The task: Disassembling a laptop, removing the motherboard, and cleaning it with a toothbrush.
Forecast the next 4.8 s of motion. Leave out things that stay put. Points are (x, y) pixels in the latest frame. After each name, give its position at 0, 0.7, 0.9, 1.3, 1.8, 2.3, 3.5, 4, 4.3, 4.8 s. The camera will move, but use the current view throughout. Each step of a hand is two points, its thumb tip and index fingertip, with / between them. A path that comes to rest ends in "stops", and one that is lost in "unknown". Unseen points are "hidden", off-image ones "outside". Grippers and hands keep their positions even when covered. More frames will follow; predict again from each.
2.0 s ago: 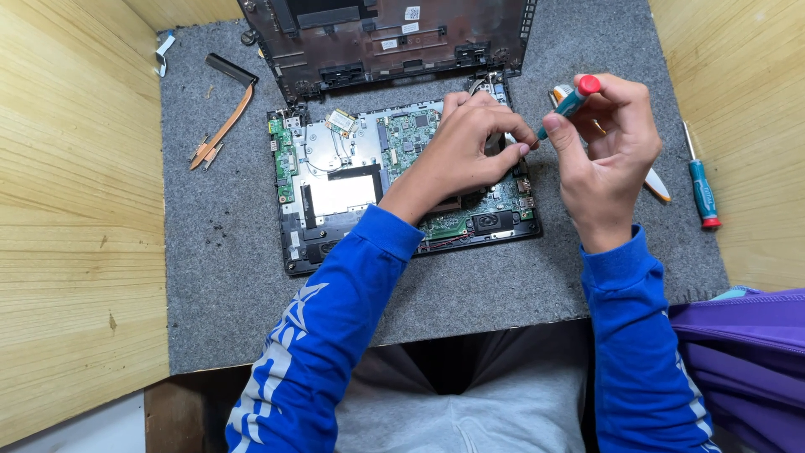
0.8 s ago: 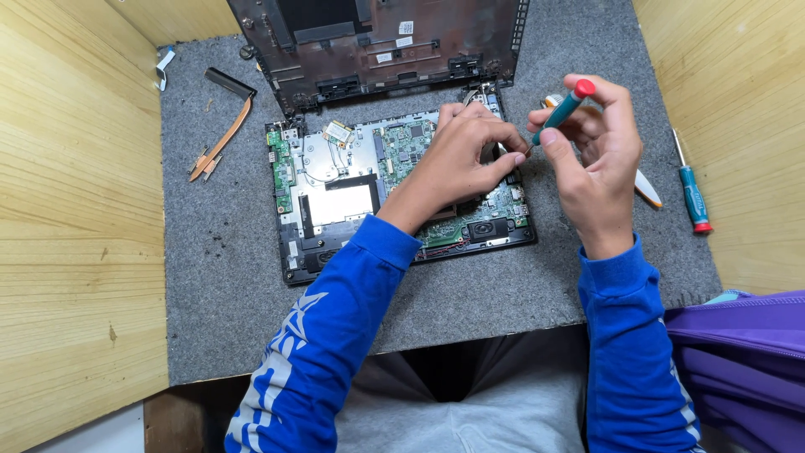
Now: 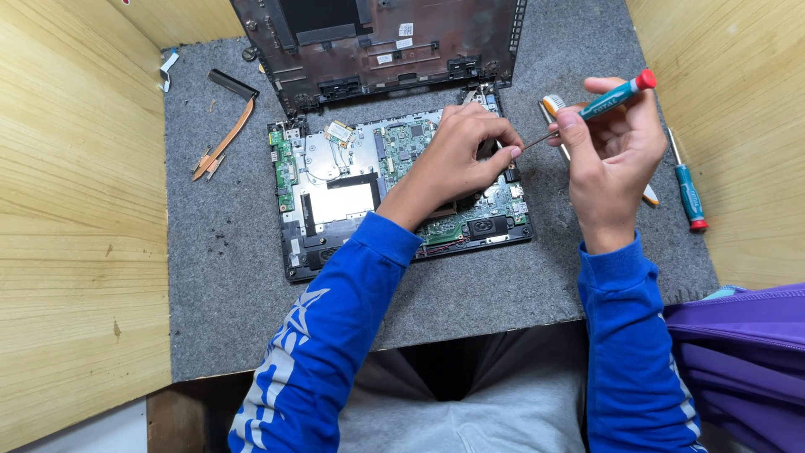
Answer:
small teal screwdriver with red cap: (596, 107) (540, 138) (551, 133) (538, 140) (538, 140) (538, 140) (438, 106) (424, 125) (418, 125) (445, 130)
left hand: (520, 152)/(519, 154) (237, 201)/(229, 191) (213, 240)/(212, 226) (218, 230)/(204, 217) (364, 180)/(360, 165) (419, 160)/(415, 135) (414, 162)/(408, 138) (407, 163)/(406, 141) (408, 162)/(406, 141) (433, 139)/(432, 142)
right hand: (565, 107)/(589, 88) (554, 145)/(565, 133) (553, 140)/(566, 136) (530, 142)/(531, 129) (519, 155)/(517, 153) (588, 148)/(600, 131) (444, 108)/(468, 95) (437, 121)/(454, 97) (433, 124)/(450, 99) (447, 125)/(464, 120)

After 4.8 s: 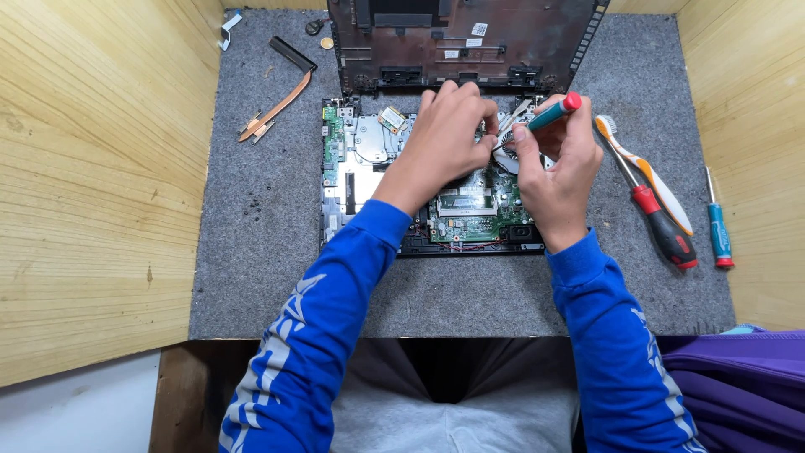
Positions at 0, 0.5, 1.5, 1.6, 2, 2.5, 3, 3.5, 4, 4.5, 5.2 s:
small teal screwdriver with red cap: (543, 120) (528, 114) (524, 104) (527, 107) (524, 116) (516, 103) (507, 116) (528, 95) (521, 94) (535, 101) (597, 91)
left hand: (488, 137)/(487, 140) (503, 111)/(498, 112) (552, 108)/(536, 100) (551, 107)/(547, 95) (549, 123)/(520, 103) (540, 115)/(519, 101) (547, 124)/(507, 100) (538, 112)/(546, 67) (523, 100)/(536, 78) (531, 111)/(524, 74) (496, 131)/(488, 134)
right hand: (520, 122)/(539, 119) (513, 126)/(518, 111) (496, 120)/(514, 144) (504, 130)/(520, 101) (507, 139)/(495, 128) (490, 138)/(507, 132) (499, 135)/(513, 121) (504, 120)/(499, 113) (503, 125)/(493, 101) (499, 133)/(495, 117) (556, 103)/(557, 92)

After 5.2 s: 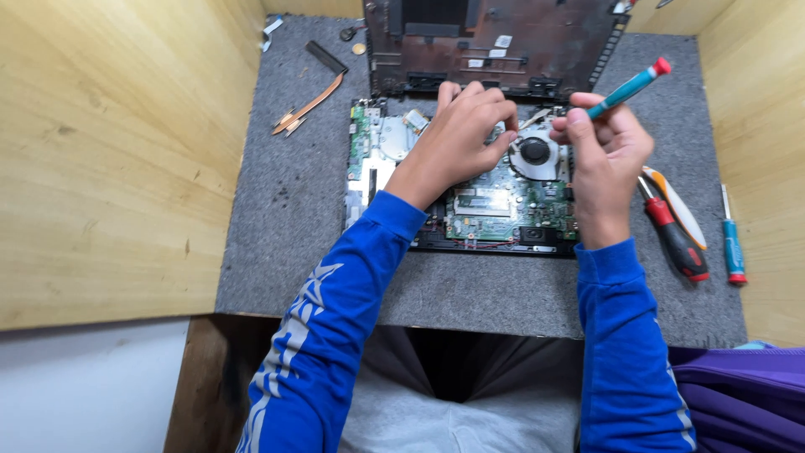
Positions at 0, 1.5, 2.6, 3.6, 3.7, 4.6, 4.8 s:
small teal screwdriver with red cap: (613, 99) (591, 161) stops
green laptop motherboard: (494, 194) (494, 194) (507, 185) (510, 179) (509, 179) (504, 183) (497, 182)
left hand: (515, 134)/(507, 136) (476, 190)/(443, 167) (470, 193)/(476, 190) (480, 174)/(468, 145) (474, 175)/(463, 141) (479, 170)/(446, 142) (469, 166)/(440, 140)
right hand: (574, 110)/(575, 99) (563, 200)/(574, 181) (570, 193)/(577, 182) (568, 194)/(575, 196) (570, 195)/(574, 195) (588, 211)/(574, 191) (586, 212)/(575, 193)

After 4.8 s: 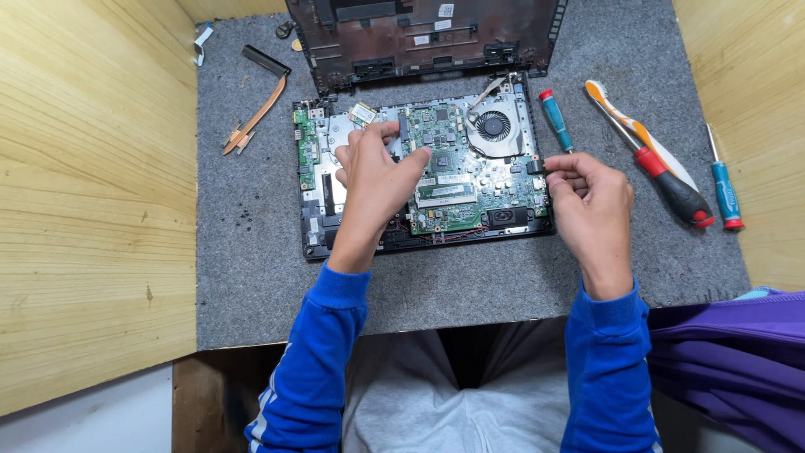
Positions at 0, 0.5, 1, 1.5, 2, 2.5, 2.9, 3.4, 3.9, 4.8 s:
small teal screwdriver with red cap: (560, 128) (560, 128) (560, 128) (555, 98) (535, 113) (513, 120) (502, 123) (487, 127) (504, 118) (523, 108)
green laptop motherboard: (457, 172) (452, 171) (444, 172) (442, 178) (427, 218) stops
left hand: (429, 157)/(396, 133) (416, 149)/(391, 116) (405, 151)/(392, 117) (407, 146)/(394, 116) (435, 160)/(436, 113) (407, 134)/(388, 120) (505, 117)/(537, 98) (511, 133)/(531, 91) (506, 127)/(509, 104) (474, 116)/(489, 101)
right hand: (560, 185)/(545, 166) (551, 180)/(543, 170) (530, 168)/(536, 180) (558, 116)/(566, 115) (518, 125)/(529, 114) (499, 135)/(509, 121) (490, 144)/(491, 135) (490, 148)/(492, 150) (482, 147)/(472, 133) (503, 134)/(508, 117)

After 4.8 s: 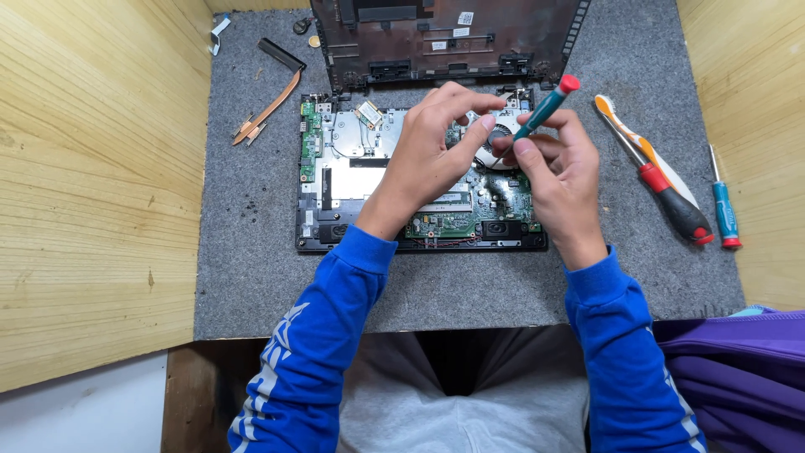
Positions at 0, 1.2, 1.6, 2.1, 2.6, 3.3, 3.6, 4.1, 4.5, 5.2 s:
small teal screwdriver with red cap: (538, 116) (516, 131) (536, 124) (587, 114) (585, 133) (573, 150) stops
green laptop motherboard: (460, 200) (460, 200) (460, 200) (460, 200) (460, 200) (460, 200) (460, 200) (488, 155) (495, 89) (477, 91)
orange and white toothbrush: (643, 146) (643, 146) (643, 146) (643, 146) (643, 146) (643, 146) (661, 138) (712, 106) (510, 192) (490, 175)
left hand: (491, 119)/(506, 106) (526, 141)/(529, 120) (504, 118)/(517, 104) (505, 159)/(504, 157) (284, 144)/(281, 136) (363, 190)/(345, 170) (450, 190)/(395, 163) (447, 149)/(424, 126) (429, 100)/(413, 84) (438, 114)/(438, 120)
right hand: (517, 140)/(522, 123) (487, 160)/(486, 127) (511, 143)/(499, 117) (559, 128)/(550, 103) (581, 148)/(596, 136) (657, 181)/(676, 163) (653, 172)/(664, 169) (724, 156)/(717, 142) (522, 231)/(526, 216) (504, 218)/(502, 214)

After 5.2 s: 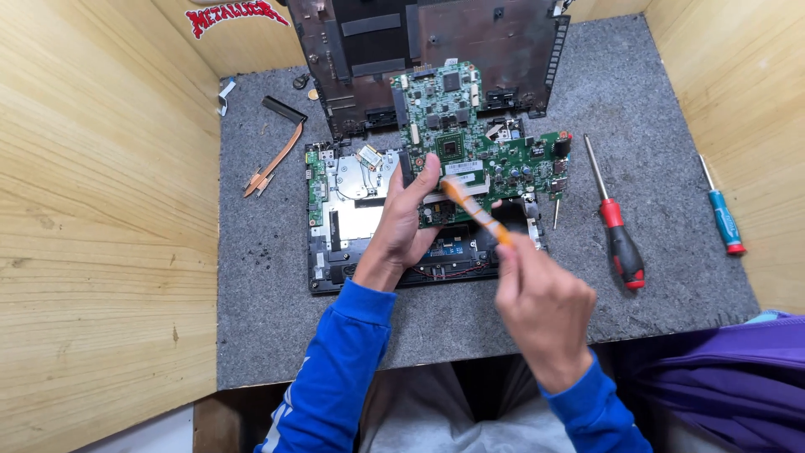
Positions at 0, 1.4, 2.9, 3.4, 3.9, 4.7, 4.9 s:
green laptop motherboard: (464, 155) (475, 160) (433, 118) (439, 123) (418, 127) (394, 126) (419, 132)
orange and white toothbrush: (485, 220) (418, 201) (448, 188) (404, 225) (478, 179) (517, 175) (476, 191)
left hand: (434, 158)/(434, 161) (411, 148)/(426, 117) (362, 142)/(366, 121) (371, 137)/(370, 115) (350, 145)/(353, 128) (328, 131)/(329, 117) (355, 135)/(357, 118)
right hand: (506, 248)/(505, 244) (470, 212)/(483, 231) (499, 197)/(511, 212) (463, 215)/(472, 207) (519, 181)/(520, 187) (543, 178)/(537, 187) (503, 196)/(502, 201)

